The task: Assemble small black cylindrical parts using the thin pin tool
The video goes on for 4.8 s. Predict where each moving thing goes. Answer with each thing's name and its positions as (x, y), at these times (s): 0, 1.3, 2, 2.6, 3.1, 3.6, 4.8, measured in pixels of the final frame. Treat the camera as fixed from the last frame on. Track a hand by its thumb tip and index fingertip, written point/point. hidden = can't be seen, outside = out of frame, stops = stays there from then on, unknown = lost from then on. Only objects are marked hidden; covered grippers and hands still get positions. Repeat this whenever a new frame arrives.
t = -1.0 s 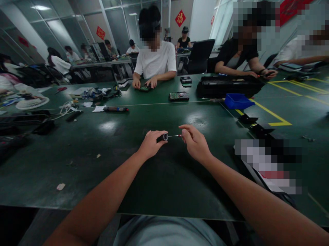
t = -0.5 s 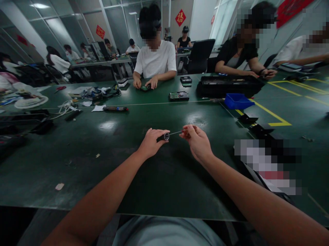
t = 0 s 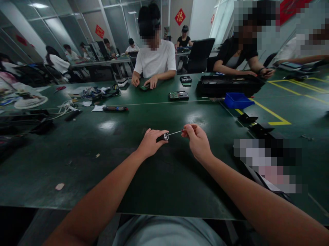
right hand: (187, 125)/(184, 128) (184, 129)/(181, 131) (179, 132)/(179, 132) (187, 124)/(184, 128) (188, 124)/(185, 127) (186, 125)/(183, 128) (183, 129)/(180, 128)

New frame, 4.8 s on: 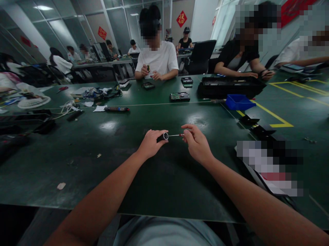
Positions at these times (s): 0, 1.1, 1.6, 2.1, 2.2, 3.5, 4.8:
right hand: (184, 130)/(181, 129) (187, 125)/(184, 129) (185, 127)/(184, 132) (185, 127)/(182, 133) (184, 127)/(182, 131) (185, 125)/(183, 129) (178, 131)/(180, 142)

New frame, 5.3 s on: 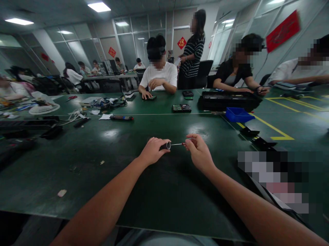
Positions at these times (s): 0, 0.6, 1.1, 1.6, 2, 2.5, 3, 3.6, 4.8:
black cylindrical part with silver rim: (166, 146) (167, 146) (167, 147) (157, 135) (174, 149) (177, 152) (128, 134) (57, 146) hidden
thin pin tool with red handle: (182, 144) (186, 142) (187, 142) (190, 140) (190, 139) (190, 139) (188, 140) (188, 141) (186, 142)
small round metallic insert: hidden hidden (173, 151) (181, 155) (181, 155) hidden hidden hidden hidden
left hand: (170, 151)/(172, 142) (170, 150)/(172, 142) (170, 151)/(173, 144) (163, 134)/(162, 131) (182, 155)/(181, 149) (183, 157)/(183, 155) (131, 129)/(133, 130) (60, 144)/(57, 140) unknown
right hand: (186, 139)/(185, 138) (193, 132)/(192, 137) (192, 135)/(190, 139) (195, 133)/(192, 137) (195, 134)/(192, 136) (195, 134)/(192, 136) (193, 135)/(191, 137) (192, 136)/(189, 139) (189, 137)/(187, 140)

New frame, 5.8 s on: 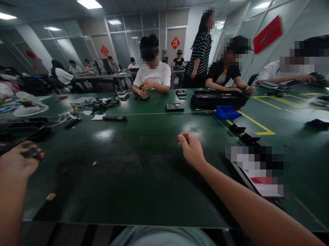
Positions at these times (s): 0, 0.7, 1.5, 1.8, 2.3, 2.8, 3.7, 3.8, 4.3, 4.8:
black cylindrical part with silver rim: (56, 149) (106, 132) (159, 149) (159, 148) (158, 145) (158, 146) (157, 145) stops
thin pin tool with red handle: (177, 141) (177, 141) (177, 148) (174, 141) (173, 140) (173, 144) (171, 145) (172, 145) (173, 144) (175, 142)
right hand: (179, 135)/(178, 139) (179, 135)/(178, 139) (175, 138)/(177, 146) (179, 137)/(176, 137) (178, 137)/(176, 136) (174, 136)/(182, 151) (173, 142)/(171, 145) (174, 139)/(171, 145) (176, 140)/(172, 142) (181, 132)/(178, 138)

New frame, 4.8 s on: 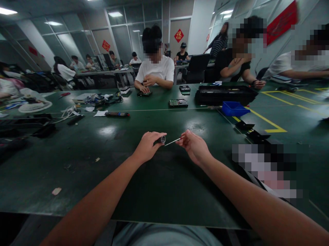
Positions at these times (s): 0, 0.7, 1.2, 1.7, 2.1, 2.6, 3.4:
black cylindrical part with silver rim: (161, 140) (160, 142) (160, 142) (159, 142) (161, 142) (158, 140) (176, 151)
thin pin tool with red handle: (178, 139) (177, 138) (176, 139) (176, 142) (177, 137) (180, 137) (187, 131)
left hand: (162, 143)/(166, 135) (163, 146)/(166, 137) (163, 146)/(165, 137) (163, 146)/(165, 137) (163, 146)/(166, 137) (161, 144)/(163, 137) (181, 154)/(182, 149)
right hand: (186, 129)/(182, 135) (181, 132)/(180, 136) (178, 137)/(176, 139) (180, 137)/(175, 138) (183, 132)/(180, 134) (188, 129)/(186, 133) (196, 127)/(192, 128)

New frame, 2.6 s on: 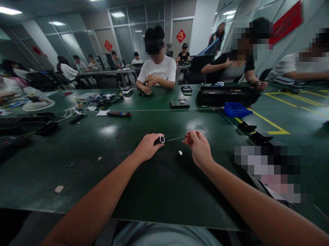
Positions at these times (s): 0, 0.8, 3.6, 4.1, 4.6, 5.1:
black cylindrical part with silver rim: (160, 140) (177, 151) hidden hidden (17, 157) (17, 157)
thin pin tool with red handle: (182, 137) (189, 131) (184, 136) stops
left hand: (163, 144)/(164, 137) (182, 155)/(183, 149) unknown
right hand: (190, 130)/(188, 133) (198, 127)/(194, 128) (189, 130)/(186, 133) stops

